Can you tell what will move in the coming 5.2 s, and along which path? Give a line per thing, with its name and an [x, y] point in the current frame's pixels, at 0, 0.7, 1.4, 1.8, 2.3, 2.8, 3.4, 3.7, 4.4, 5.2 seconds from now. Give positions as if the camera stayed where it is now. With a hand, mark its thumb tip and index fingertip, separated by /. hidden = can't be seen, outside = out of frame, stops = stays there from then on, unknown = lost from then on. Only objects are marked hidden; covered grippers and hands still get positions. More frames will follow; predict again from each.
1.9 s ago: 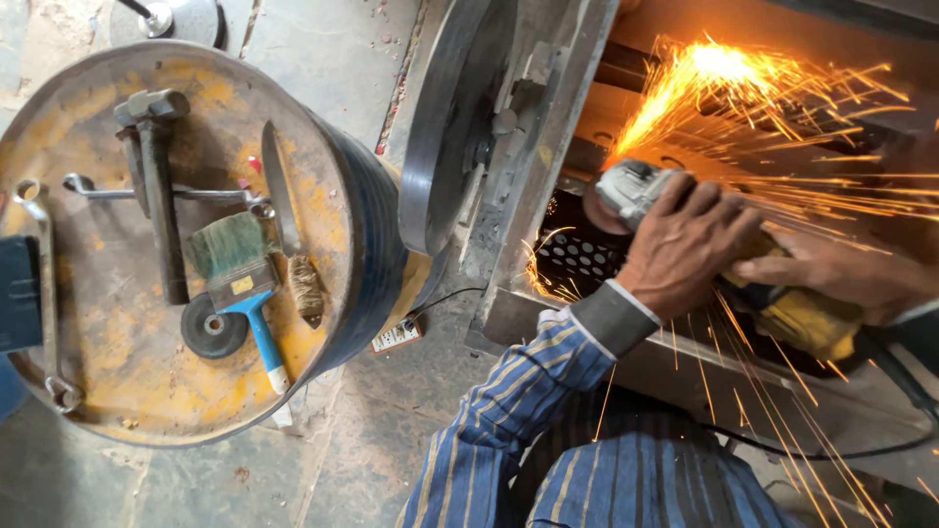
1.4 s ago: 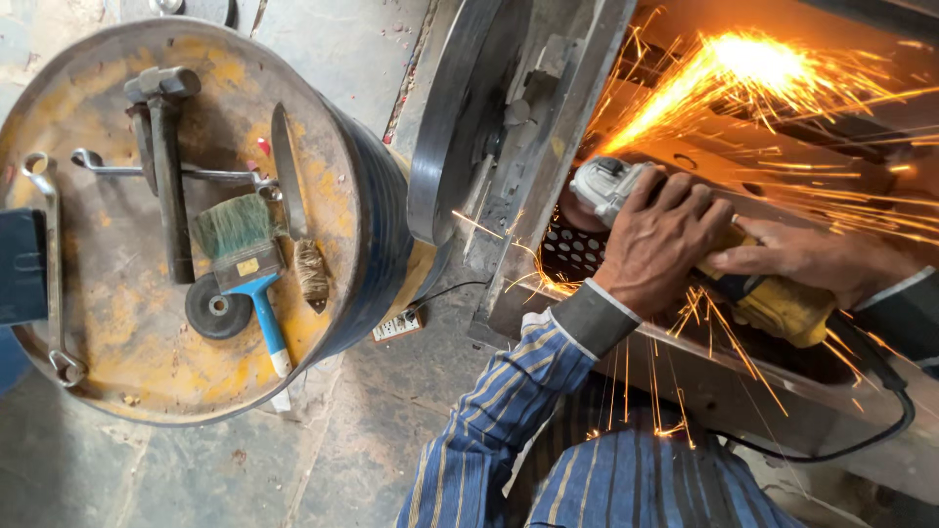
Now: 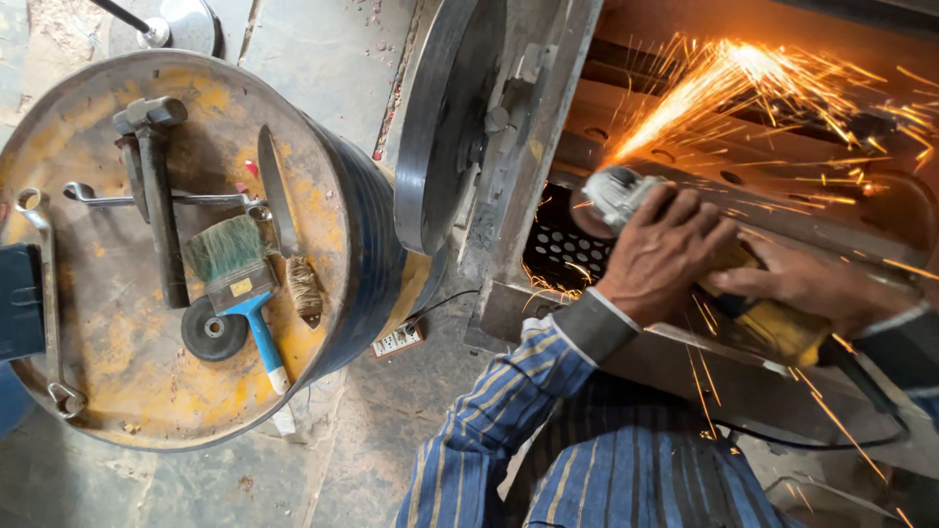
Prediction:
yellow and silver angle grinder: [704, 264] [719, 281] [670, 258] [716, 287] [671, 260] [696, 276] [678, 271] [730, 301] [675, 244] [666, 233]
left hand: [706, 257]/[727, 223] [729, 271]/[746, 247] [669, 257]/[688, 219] [721, 279]/[738, 253] [674, 256]/[687, 226] [700, 271]/[719, 241] [683, 265]/[698, 236] [738, 293]/[755, 267] [687, 244]/[708, 209] [675, 241]/[698, 208]
right hand: [712, 281]/[702, 242] [726, 299]/[721, 261] [671, 280]/[663, 250] [717, 304]/[719, 280] [675, 282]/[668, 249] [701, 297]/[695, 265] [680, 296]/[684, 268] [736, 321]/[728, 292] [686, 272]/[682, 209] [673, 271]/[672, 224]

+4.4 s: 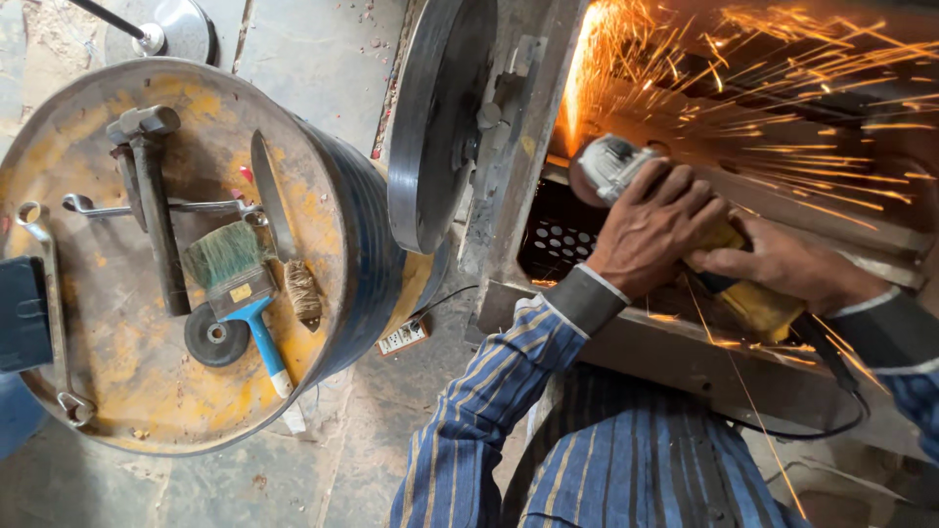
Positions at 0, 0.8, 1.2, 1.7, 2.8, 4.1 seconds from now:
yellow and silver angle grinder: [687, 236] [677, 225] [671, 225] [661, 214] stops
left hand: [699, 236]/[719, 199] [687, 233]/[709, 198] [681, 235]/[705, 197] [671, 220]/[694, 188] [678, 226]/[700, 194] [680, 229]/[701, 197]
right hand: [699, 264]/[693, 199] [686, 264]/[684, 215] [677, 267]/[675, 210] [666, 251]/[670, 204] [673, 259]/[680, 198] [670, 257]/[677, 211]

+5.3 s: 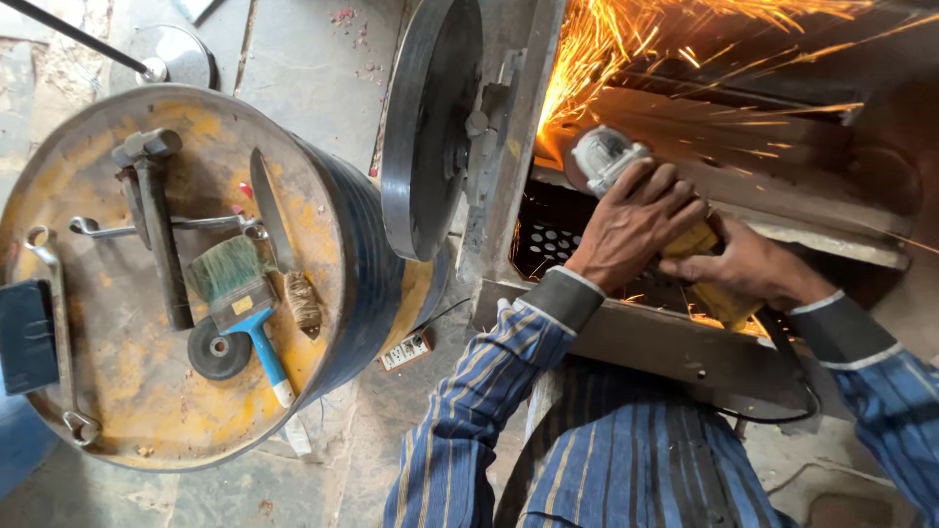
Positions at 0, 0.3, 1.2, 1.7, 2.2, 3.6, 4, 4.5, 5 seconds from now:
yellow and silver angle grinder: [668, 224] [663, 224] [656, 223] [643, 225] [652, 220] [642, 221] [646, 220] [637, 224] [652, 217]
left hand: [676, 231]/[699, 202] [672, 231]/[698, 199] [664, 239]/[694, 202] [656, 237]/[681, 202] [665, 232]/[692, 199] [651, 237]/[677, 202] [659, 230]/[684, 202] [645, 241]/[675, 201] [662, 230]/[691, 197]
right hand: [670, 270]/[668, 223] [670, 268]/[669, 223] [665, 272]/[673, 220] [655, 273]/[668, 218] [658, 269]/[670, 219] [653, 270]/[663, 211] [652, 269]/[670, 218] [642, 274]/[657, 222] [662, 268]/[673, 218]

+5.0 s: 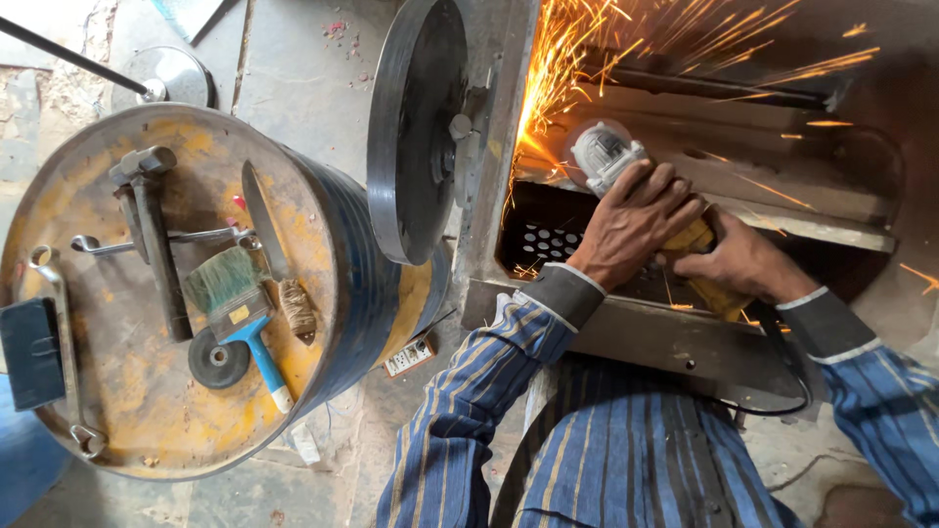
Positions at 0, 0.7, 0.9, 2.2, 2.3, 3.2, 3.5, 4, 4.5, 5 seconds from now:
left hand: [672, 231]/[700, 196] [664, 237]/[692, 201] [666, 234]/[696, 201] [676, 237]/[699, 202] [673, 239]/[697, 201] [654, 240]/[683, 196] [651, 246]/[682, 199] [679, 243]/[706, 210] [675, 237]/[699, 206] [658, 254]/[694, 204]
right hand: [674, 269]/[683, 219] [665, 274]/[674, 218] [667, 271]/[677, 223] [672, 276]/[685, 221] [667, 274]/[681, 214] [660, 271]/[677, 211] [656, 274]/[672, 211] [675, 278]/[684, 223] [671, 277]/[684, 221] [664, 277]/[674, 209]

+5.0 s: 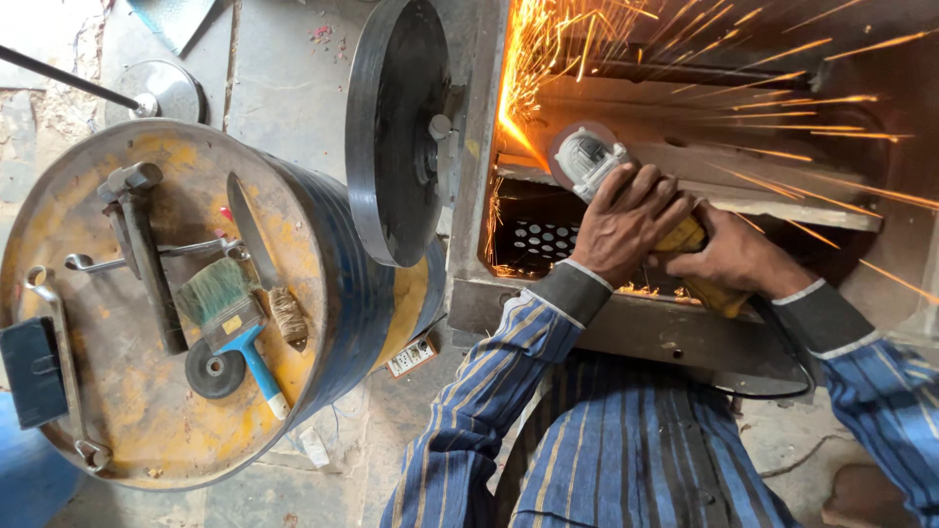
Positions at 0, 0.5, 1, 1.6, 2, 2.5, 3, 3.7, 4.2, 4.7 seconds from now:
yellow and silver angle grinder: [653, 219] [648, 219] [651, 220] [667, 217] [661, 220] [659, 221] [672, 226] [671, 221] [667, 222] [700, 228]
left hand: [655, 246]/[689, 192] [650, 252]/[682, 195] [658, 241]/[688, 194] [670, 243]/[701, 196] [667, 239]/[696, 193] [662, 241]/[690, 196] [676, 253]/[708, 200] [678, 243]/[709, 196] [670, 246]/[707, 196] [710, 234]/[741, 200]
right hand: [663, 268]/[670, 198] [663, 270]/[676, 205] [666, 270]/[678, 208] [681, 268]/[686, 207] [668, 269]/[680, 199] [667, 271]/[679, 208] [682, 275]/[697, 220] [678, 273]/[697, 205] [678, 273]/[696, 216] [707, 276]/[715, 220]

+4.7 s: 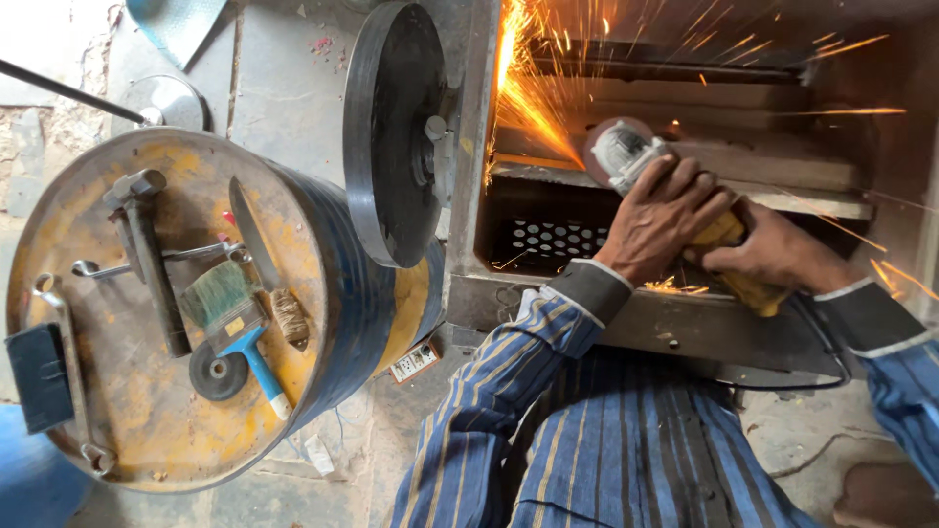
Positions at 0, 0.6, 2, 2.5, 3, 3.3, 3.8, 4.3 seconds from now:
yellow and silver angle grinder: [690, 217] [673, 214] [676, 220] [666, 221] [674, 223] [666, 223] [678, 226] [672, 228]
left hand: [699, 223]/[728, 187] [680, 244]/[710, 186] [686, 231]/[715, 194] [676, 249]/[705, 193] [683, 243]/[710, 198] [676, 242]/[705, 195] [684, 242]/[713, 199] [679, 249]/[708, 203]

